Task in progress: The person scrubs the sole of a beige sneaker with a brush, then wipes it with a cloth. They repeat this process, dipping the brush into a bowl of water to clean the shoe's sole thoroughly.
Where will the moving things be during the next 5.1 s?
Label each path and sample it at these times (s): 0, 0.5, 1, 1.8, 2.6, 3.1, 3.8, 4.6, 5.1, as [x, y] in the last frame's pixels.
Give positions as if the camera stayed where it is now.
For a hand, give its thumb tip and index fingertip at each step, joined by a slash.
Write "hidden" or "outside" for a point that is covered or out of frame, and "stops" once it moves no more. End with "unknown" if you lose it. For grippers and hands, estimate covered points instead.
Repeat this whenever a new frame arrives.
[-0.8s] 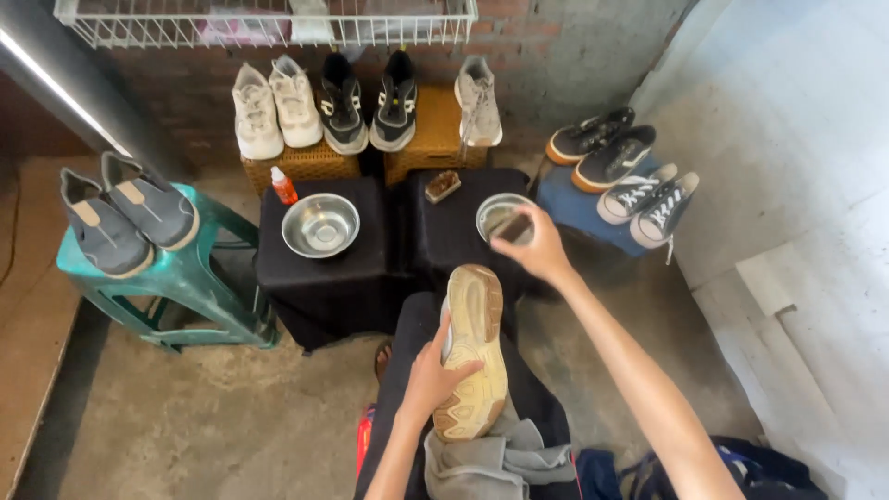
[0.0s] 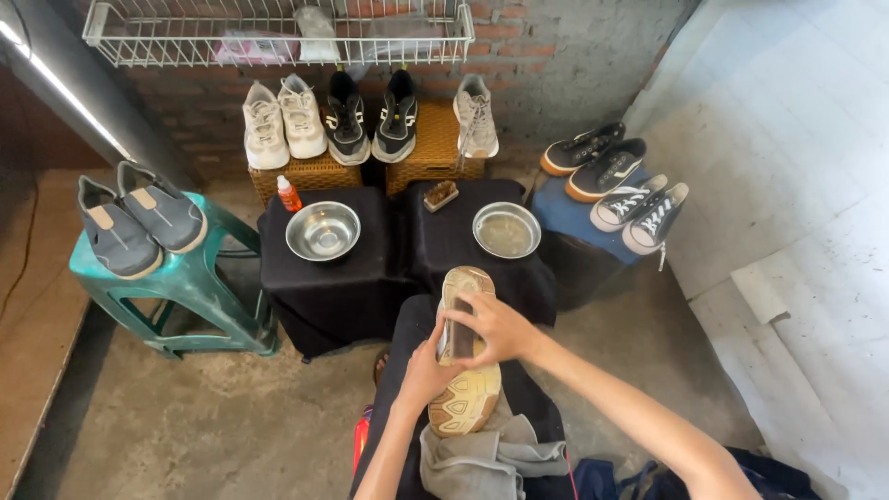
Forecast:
dark scrubbing brush: [463, 333] [479, 275] [469, 290] [469, 323] [477, 327] [477, 279] [474, 313] [481, 289] [470, 285]
right hand: [455, 366]/[441, 314] [462, 289]/[472, 250] [450, 304]/[462, 262] [456, 346]/[450, 306] [471, 360]/[448, 310] [462, 299]/[460, 249] [463, 340]/[444, 289] [465, 310]/[464, 259] [453, 299]/[466, 251]

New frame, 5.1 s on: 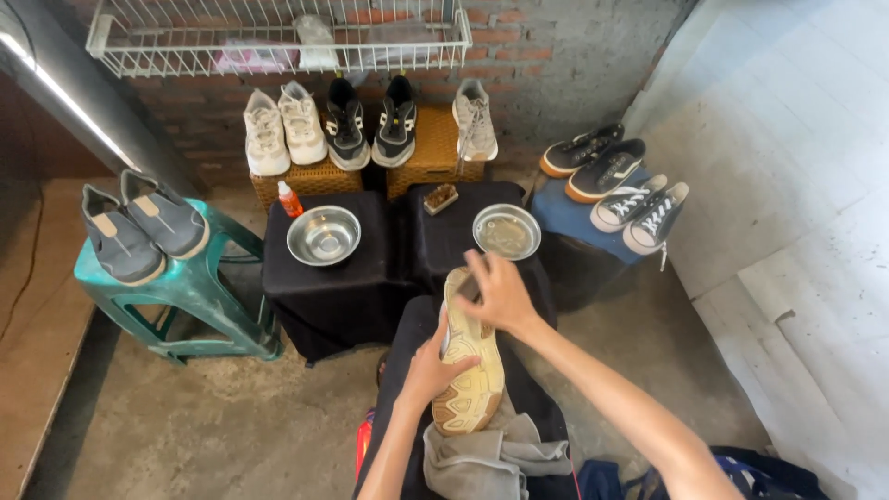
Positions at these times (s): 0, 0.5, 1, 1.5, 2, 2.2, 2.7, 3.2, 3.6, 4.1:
dark scrubbing brush: [469, 286] [473, 331] [470, 334] [475, 325] [476, 278] [465, 318] [477, 330] [479, 303] [473, 297] [480, 274]
right hand: [453, 300]/[465, 252] [464, 362]/[445, 308] [458, 367]/[441, 313] [468, 352]/[443, 303] [460, 298]/[466, 247] [452, 344]/[441, 290] [471, 356]/[443, 305] [467, 328]/[453, 273] [462, 321]/[448, 266] [467, 306]/[471, 248]

